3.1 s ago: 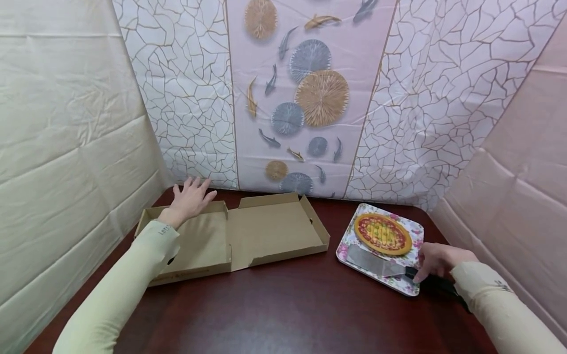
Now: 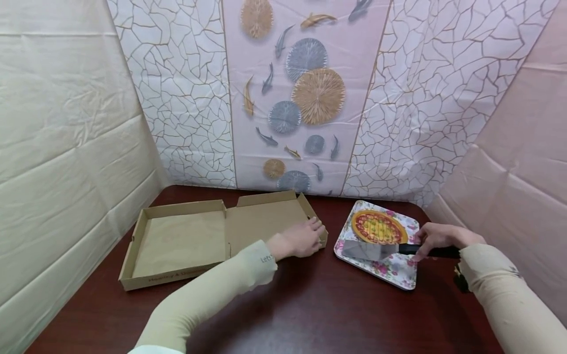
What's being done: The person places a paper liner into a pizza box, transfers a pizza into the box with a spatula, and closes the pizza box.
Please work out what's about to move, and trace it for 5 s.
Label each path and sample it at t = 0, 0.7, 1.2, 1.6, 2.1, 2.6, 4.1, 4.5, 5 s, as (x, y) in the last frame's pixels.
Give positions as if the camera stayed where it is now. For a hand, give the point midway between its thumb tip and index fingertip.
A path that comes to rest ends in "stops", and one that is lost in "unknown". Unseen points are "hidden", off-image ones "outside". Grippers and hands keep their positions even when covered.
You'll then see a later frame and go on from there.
metal spatula with black handle: (395, 249) (397, 249) (398, 250) (408, 252) (425, 257) (433, 256) (433, 258) (428, 256) (428, 258)
left hand: (327, 234) (342, 257) stops
right hand: (421, 255) (422, 256) (420, 257) (433, 260) (453, 263) (460, 263) (459, 269) (453, 270) (449, 271)

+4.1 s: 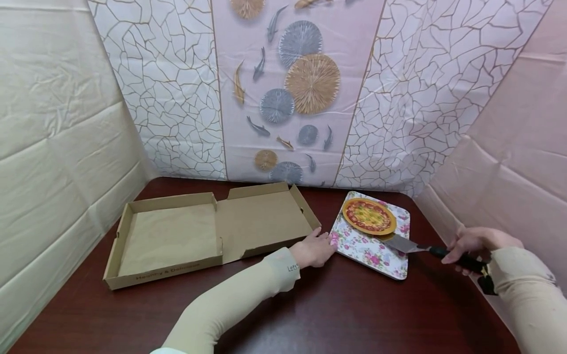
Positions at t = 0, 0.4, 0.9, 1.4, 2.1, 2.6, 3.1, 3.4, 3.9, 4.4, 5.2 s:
metal spatula with black handle: (425, 250) (421, 249) (420, 250) (418, 249) (410, 245) (409, 244) (407, 245) (406, 244) (404, 244) stops
right hand: (450, 261) (444, 262) (441, 263) (438, 263) (428, 257) (426, 257) (425, 256) (423, 256) (421, 255) (418, 254) (415, 253)

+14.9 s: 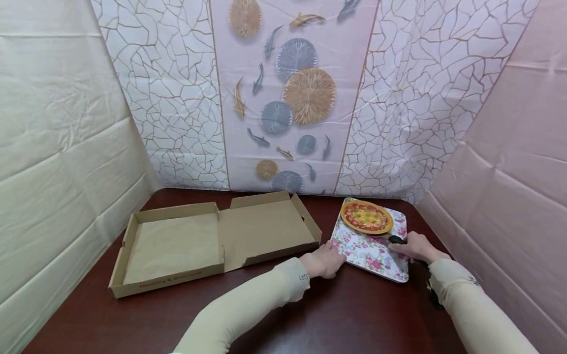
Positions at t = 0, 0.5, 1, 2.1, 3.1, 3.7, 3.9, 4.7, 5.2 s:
small round pizza: (367, 217) (367, 217) (369, 215) (370, 211) (368, 208) (365, 207) (364, 206) (360, 205) (358, 204)
right hand: (400, 250) (401, 250) (402, 249) (403, 247) (400, 241) (401, 243) (400, 243) (396, 241) (396, 240)

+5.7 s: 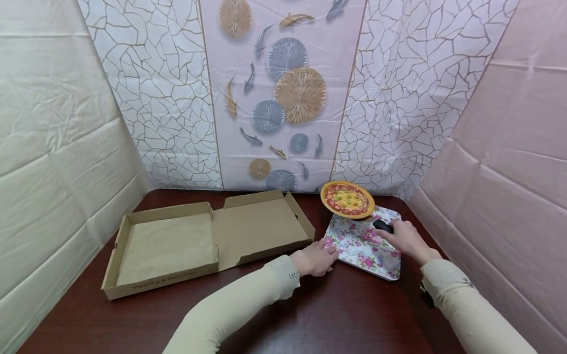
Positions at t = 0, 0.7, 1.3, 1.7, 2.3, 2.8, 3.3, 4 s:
left hand: (340, 260) (342, 261) (290, 217) (186, 208) unknown

